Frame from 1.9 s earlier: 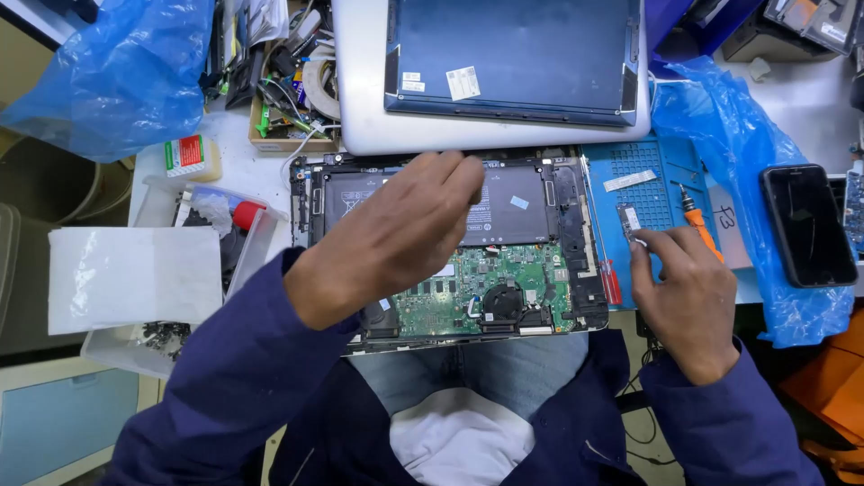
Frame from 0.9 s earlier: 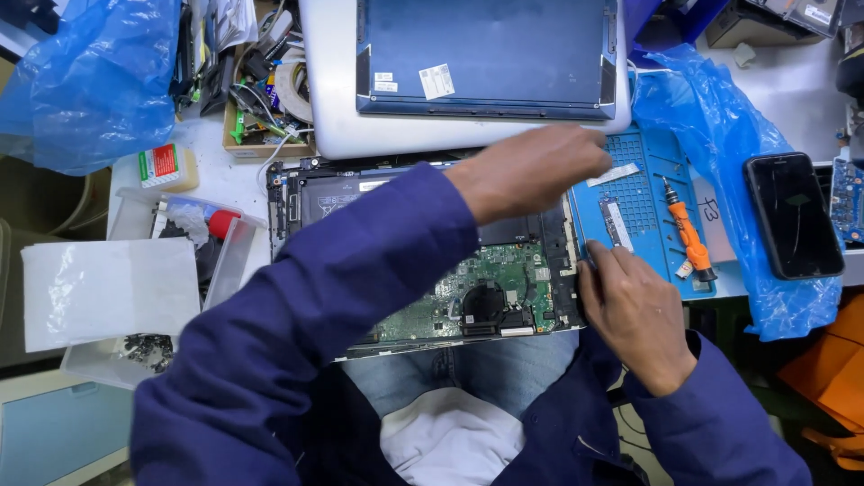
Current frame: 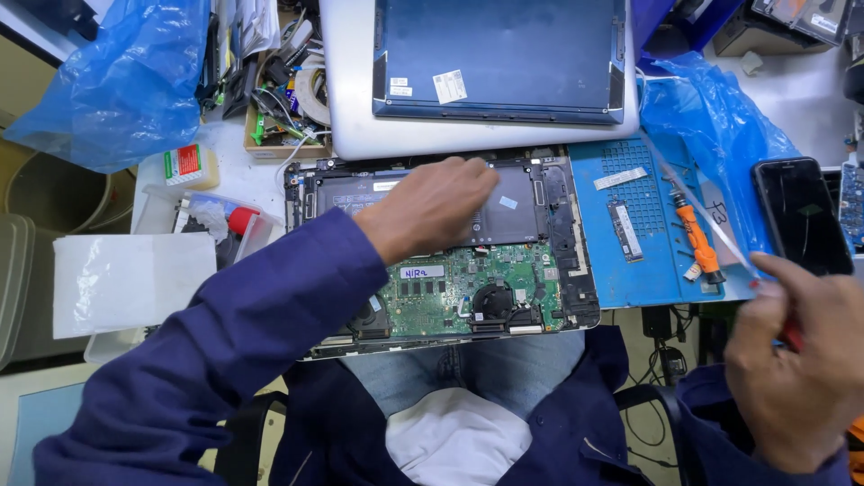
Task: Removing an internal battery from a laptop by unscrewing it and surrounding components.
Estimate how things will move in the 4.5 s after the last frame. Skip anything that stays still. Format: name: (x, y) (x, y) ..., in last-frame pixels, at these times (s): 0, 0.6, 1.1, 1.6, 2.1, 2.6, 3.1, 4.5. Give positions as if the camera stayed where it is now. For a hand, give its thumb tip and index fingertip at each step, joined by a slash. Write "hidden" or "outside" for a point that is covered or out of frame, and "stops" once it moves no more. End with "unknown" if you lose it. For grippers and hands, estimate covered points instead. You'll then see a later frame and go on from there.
red-handled long screwdriver: (740, 257) (836, 289) (705, 328) (609, 353) (553, 307) (533, 306) (522, 330) (516, 325)
left hand: (466, 203)/(481, 198) (642, 255)/(642, 214) (574, 397)/(590, 358) (479, 380)/(469, 324) (465, 323)/(477, 308) (473, 318)/(478, 312) (468, 315)/(479, 313) (509, 330)/(502, 321)
right hand: (773, 283)/(759, 255) outside (862, 313)/(812, 305) (647, 343)/(608, 332) (560, 300)/(559, 250) (527, 299)/(548, 254) (558, 329)/(564, 272) (541, 360)/(514, 251)

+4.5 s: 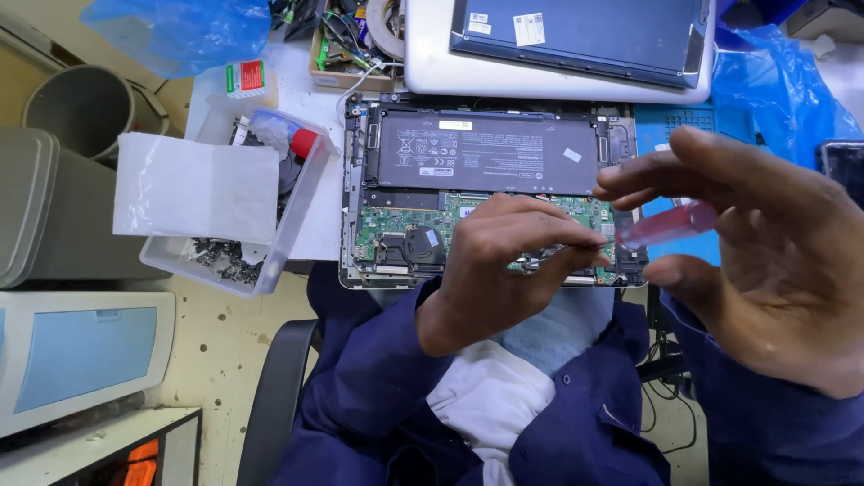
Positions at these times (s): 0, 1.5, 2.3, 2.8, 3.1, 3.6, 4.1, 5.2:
red-handled long screwdriver: (628, 236) (717, 177) (690, 195) (691, 226) (693, 233) (702, 217) (687, 216) (745, 254)
left hand: (600, 254)/(599, 241) (545, 302)/(566, 313) (568, 282)/(560, 327) (563, 272)/(558, 326) (563, 271)/(558, 326) (603, 293)/(596, 269) (649, 243)/(637, 222) (534, 259)/(546, 253)
right hand: (660, 264)/(674, 138) (723, 169)/(777, 87) (690, 191)/(717, 134) (701, 215)/(749, 160) (746, 241)/(717, 197) (729, 216)/(781, 171) (666, 233)/(692, 186) (797, 253)/(758, 258)

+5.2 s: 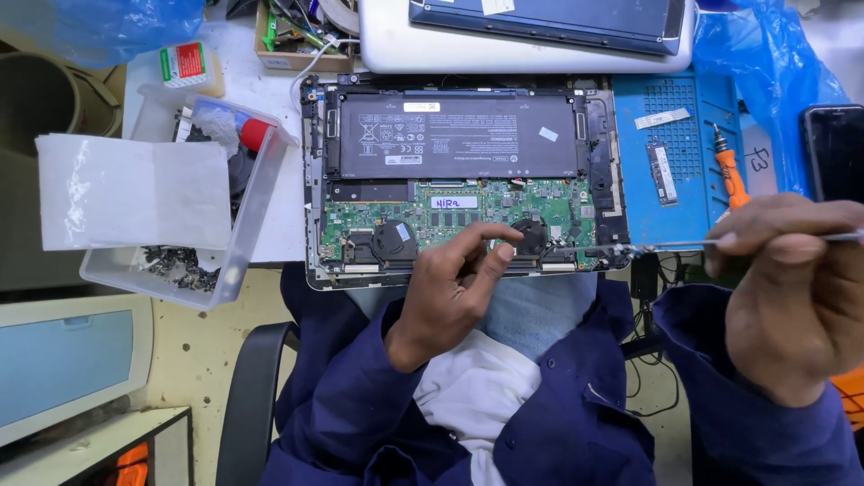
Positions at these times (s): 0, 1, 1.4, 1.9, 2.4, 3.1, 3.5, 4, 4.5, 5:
red-handled long screwdriver: (729, 242) (563, 236) (543, 232) (532, 208) (585, 203) (541, 248) (543, 266) (519, 243) (508, 249) (530, 251)
black laptop cooling fan: (531, 238) (531, 238) (520, 248) (513, 231) (517, 229) (521, 226) (514, 228) (514, 210) (502, 211) (512, 222)
left hand: (508, 253)/(522, 244) (509, 300)/(513, 338) (511, 294)/(523, 297) (517, 304)/(528, 312) (507, 286)/(497, 267) (465, 237)/(473, 213) (478, 233)/(487, 228) (480, 227)/(467, 252) (477, 226)/(464, 257) (472, 218)/(470, 234)
right hand: (785, 241)/(743, 245) (554, 236)/(526, 210) (530, 233)/(515, 225) (530, 215)/(533, 212) (581, 204)/(550, 194) (523, 251)/(511, 207) (530, 264)/(516, 236) (508, 214)/(502, 223) (496, 217)/(513, 231) (516, 261)/(505, 222)

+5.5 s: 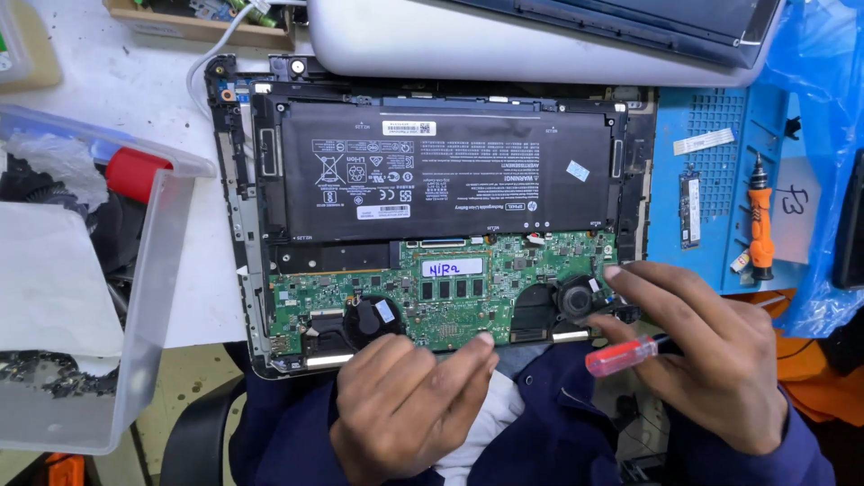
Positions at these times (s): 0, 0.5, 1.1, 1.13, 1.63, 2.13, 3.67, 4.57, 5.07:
red-handled long screwdriver: (659, 342) (630, 321) (637, 332) (633, 331) (607, 333) (603, 324) (661, 287) (517, 395) (537, 376)
black laptop cooling fan: (578, 298) (572, 292) (565, 302) (565, 303) (560, 304) (557, 300) (694, 202) stops
left hand: (499, 360)/(487, 342) (537, 333)/(528, 293) (534, 279)/(534, 277) (537, 277)/(534, 282) (546, 272)/(540, 269) (545, 270)/(539, 266) (353, 321)/(342, 295) (347, 297)/(349, 300) (353, 307)/(355, 298)
right hand: (593, 334)/(609, 279) (608, 325)/(592, 267) (621, 322)/(601, 295) (615, 321)/(597, 294) (572, 352)/(578, 287) (569, 330)/(571, 273) (646, 276)/(641, 253) (510, 392)/(493, 354) unknown

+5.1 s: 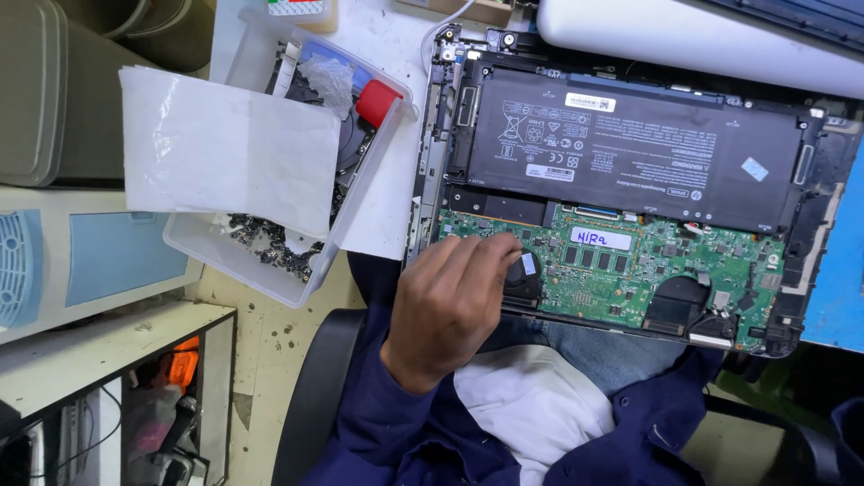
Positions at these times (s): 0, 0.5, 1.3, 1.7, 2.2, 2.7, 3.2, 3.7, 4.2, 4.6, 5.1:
red-handled long screwdriver: (679, 356) (729, 325) (720, 364) (733, 358) (787, 373) (744, 438) (695, 429) (629, 390) (622, 396) (621, 401) (617, 391)
left hand: (513, 247)/(517, 240) (544, 311)/(566, 276) (511, 301)/(553, 281) (508, 297)/(558, 280) (575, 394)/(573, 336) (693, 471)/(700, 418) (706, 415)/(707, 415) (584, 347)/(601, 352) (571, 355)/(580, 356) (565, 359)/(576, 356) (570, 343)/(577, 347)

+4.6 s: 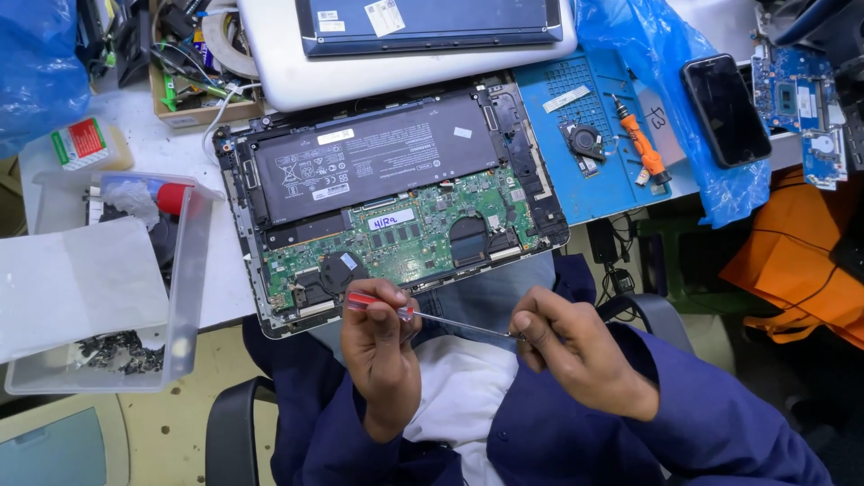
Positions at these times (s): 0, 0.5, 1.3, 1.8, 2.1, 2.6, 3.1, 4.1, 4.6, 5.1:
red-handled long screwdriver: (445, 320) (442, 315) (445, 321) (443, 332) (449, 344) (455, 326) (464, 318) (465, 338) (475, 328) (471, 327)
left hand: (377, 304)/(398, 303) (380, 293)/(399, 297) (386, 304)/(402, 304) (385, 324)/(401, 320) (384, 333)/(405, 332) (389, 307)/(412, 310) (517, 333)/(501, 346) (514, 339)/(515, 348) (516, 339)/(490, 364) (514, 333)/(506, 345)
right hand: (517, 318)/(519, 338) (520, 315)/(506, 341) (517, 327)/(522, 349) (525, 305)/(529, 329) (518, 305)/(523, 332) (519, 327)/(523, 343) (518, 323)/(524, 338) (529, 293)/(530, 310) (522, 320)/(517, 327) (524, 316)/(528, 332)

